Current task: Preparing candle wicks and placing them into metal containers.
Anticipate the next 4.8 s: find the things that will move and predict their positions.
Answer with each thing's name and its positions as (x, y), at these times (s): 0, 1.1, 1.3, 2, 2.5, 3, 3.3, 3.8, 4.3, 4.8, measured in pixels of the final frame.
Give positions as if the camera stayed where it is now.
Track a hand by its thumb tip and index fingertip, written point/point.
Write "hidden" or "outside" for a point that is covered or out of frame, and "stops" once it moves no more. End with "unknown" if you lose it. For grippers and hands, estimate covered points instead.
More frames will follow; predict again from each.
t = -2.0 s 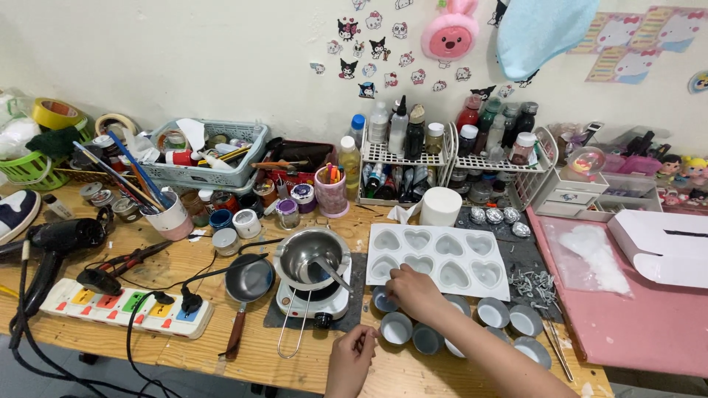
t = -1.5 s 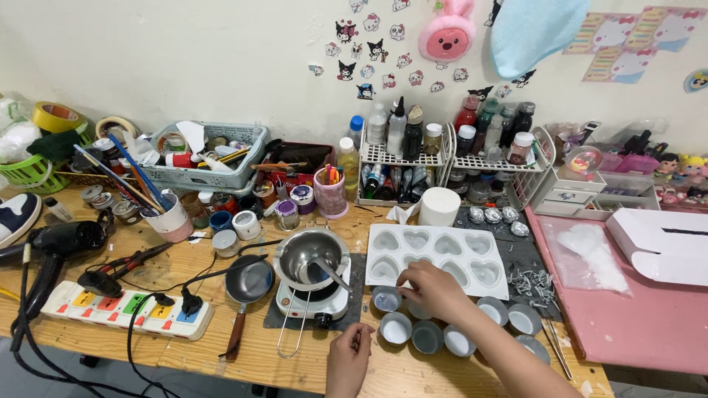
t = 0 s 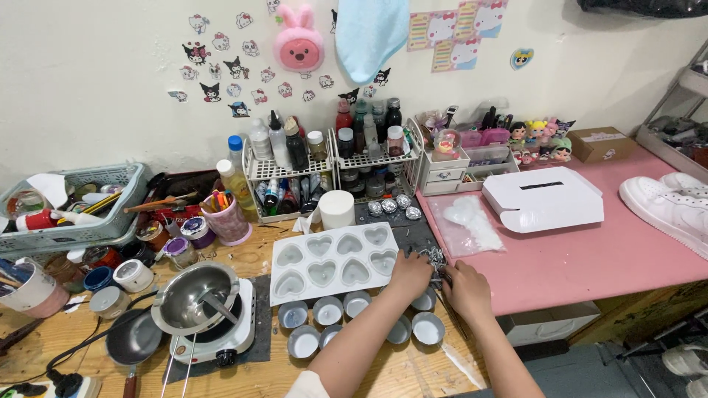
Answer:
short candle wick with metal tab: hidden hidden hidden hidden (431, 305) (366, 365) (347, 374) (332, 371) (309, 343) (308, 343)
left hand: (424, 273)/(425, 273) (428, 268)/(426, 265) (429, 270)/(427, 266) (426, 267)/(429, 267) (424, 308)/(426, 304) (360, 374)/(363, 360) (340, 380)/(341, 367) (323, 382)/(323, 371) (292, 365)/(293, 348) (273, 361)/(284, 359)
right hand: (444, 281)/(445, 269) (444, 281)/(447, 279) (448, 276)/(450, 273) (452, 280)/(455, 271) (432, 309)/(434, 300) (373, 370)/(371, 361) (351, 377)/(352, 371) (339, 373)/(336, 367) (312, 344)/(311, 338) (309, 343)/(310, 337)

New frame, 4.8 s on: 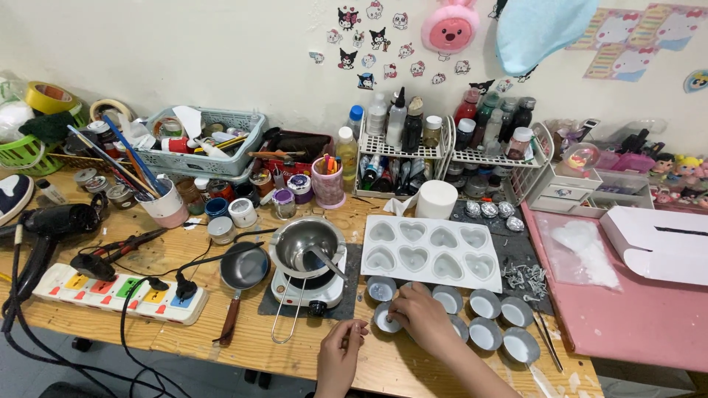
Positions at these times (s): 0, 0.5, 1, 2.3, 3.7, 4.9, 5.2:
short candle wick with metal tab: hidden hidden hidden hidden (561, 278) (552, 335) (568, 341)
left hand: (358, 325)/(365, 326) (358, 325)/(365, 327) (358, 325)/(364, 327) (532, 310)/(529, 298) (542, 280)/(540, 275) (550, 334)/(536, 350) (492, 317)/(490, 337)
right hand: (395, 320)/(397, 315) (393, 320)/(394, 314) (394, 320)/(396, 316) (559, 305)/(558, 295) (565, 275)/(568, 274) (559, 337)/(558, 334) (584, 341)/(581, 337)

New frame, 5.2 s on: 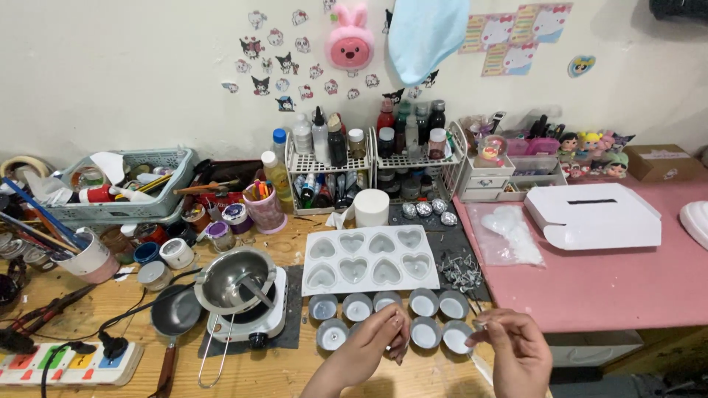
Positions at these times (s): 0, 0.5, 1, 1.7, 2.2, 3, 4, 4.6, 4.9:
short candle wick with metal tab: (481, 326) (395, 355) (370, 372) (372, 350) (383, 298) (379, 299) (373, 302) stops
short candle wick with metal tab: hidden hidden hidden hidden hidden hidden (350, 368) (356, 352) (364, 351)
left hand: (400, 318)/(402, 338) (386, 362)/(383, 369) (366, 365)/(368, 382) (358, 369)/(360, 388) (353, 375)/(347, 392) (350, 370)/(343, 389) (351, 369)/(354, 380) (360, 358)/(359, 343) (359, 356)/(361, 346)
right hand: (494, 323)/(492, 320) (405, 363)/(405, 358) (375, 382)/(378, 369) (382, 354)/(379, 350) (390, 300)/(393, 295) (382, 301)/(387, 298) (390, 309)/(390, 303) (372, 354)/(370, 349) (379, 347)/(377, 351)

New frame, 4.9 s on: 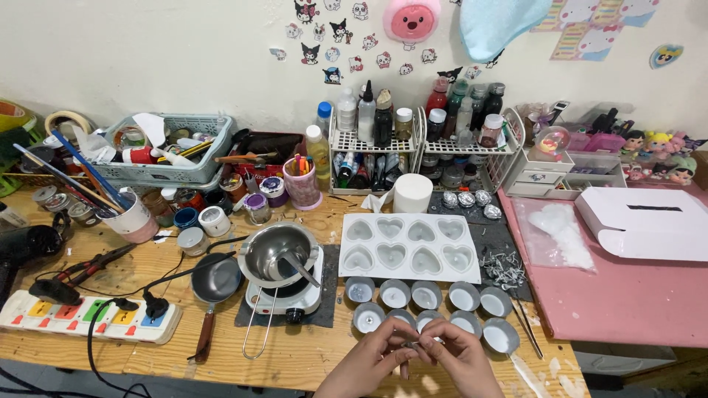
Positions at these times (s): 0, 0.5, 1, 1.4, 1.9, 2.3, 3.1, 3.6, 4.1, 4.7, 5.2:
short candle wick with metal tab: (414, 344) (418, 338) (415, 337) (419, 332) (426, 336) (422, 336) (415, 338) (410, 341) (403, 324) stops
left hand: (413, 351)/(414, 340) (420, 341)/(409, 337) (406, 331)/(414, 336) (410, 325)/(416, 331) (408, 327)/(413, 334) (421, 342)/(415, 333) (417, 345)/(409, 336) (407, 349)/(405, 337) (360, 332)/(371, 327) (352, 333)/(366, 330) (372, 337)/(384, 316)
right hand: (427, 341)/(424, 344) (425, 338)/(424, 335) (427, 335)/(423, 334) (433, 333)/(428, 334) (439, 335)/(435, 335) (432, 334)/(430, 335) (430, 343)/(428, 337) (422, 344)/(424, 335) (409, 325)/(412, 319) (408, 325)/(407, 321) (408, 336)/(405, 326)

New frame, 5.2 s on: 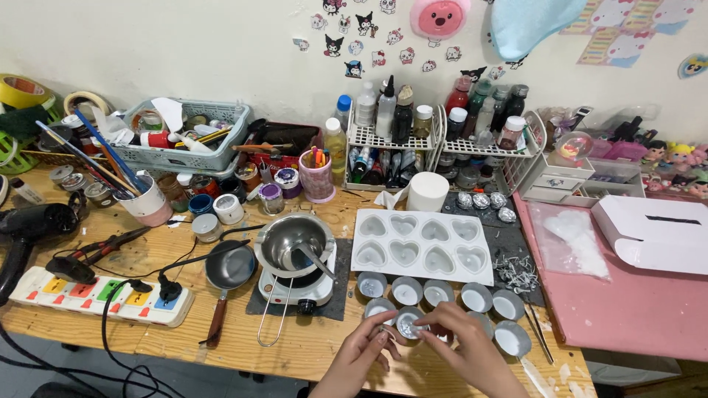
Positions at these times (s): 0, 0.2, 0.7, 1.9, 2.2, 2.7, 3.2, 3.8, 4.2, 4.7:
short candle wick with metal tab: (386, 329) (404, 337) (419, 335) (454, 336) (447, 341) (447, 344) (450, 340) (445, 352) (439, 373) (437, 361)
left hand: (384, 334)/(396, 314) (397, 340)/(400, 326) (406, 343)/(413, 330) (412, 339)/(416, 340) (425, 342)/(435, 347) (444, 351)/(443, 336) (440, 352)/(438, 338) (438, 360)/(435, 348) (434, 377)/(430, 369) (431, 365)/(429, 357)
right hand: (421, 336)/(418, 326) (414, 351)/(415, 330) (429, 341)/(428, 333) (466, 336)/(461, 332) (461, 339)/(454, 340) (459, 342)/(452, 342) (462, 346)/(456, 336) (453, 358)/(453, 349) (442, 377)/(446, 369) (445, 365)/(446, 359)

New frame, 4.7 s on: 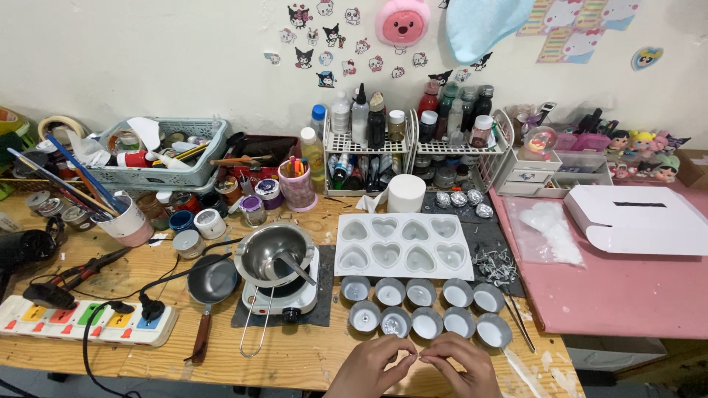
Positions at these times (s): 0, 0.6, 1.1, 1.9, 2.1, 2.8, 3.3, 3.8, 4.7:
short candle wick with metal tab: (418, 355) (418, 341) (428, 323) (425, 322) (425, 322) (425, 325) hidden hidden hidden
short candle wick with metal tab: hidden hidden (367, 317) (352, 317) (352, 317) (388, 316) (415, 327) (427, 329) (434, 333)
left hand: (412, 359)/(410, 352) (414, 346)/(414, 343) (383, 314)/(389, 304) (367, 312)/(377, 302) (366, 312)/(377, 302) (378, 302)/(395, 291) (408, 314)/(417, 288) (419, 329)/(428, 321) (422, 336)/(428, 328)
right hand: (427, 360)/(428, 353) (428, 347)/(427, 341) (435, 324)/(437, 316) (431, 326)/(430, 318) (431, 326)/(430, 318) (445, 314)/(441, 305) (424, 341)/(423, 326) (439, 332)/(439, 325) (445, 337)/(443, 331)

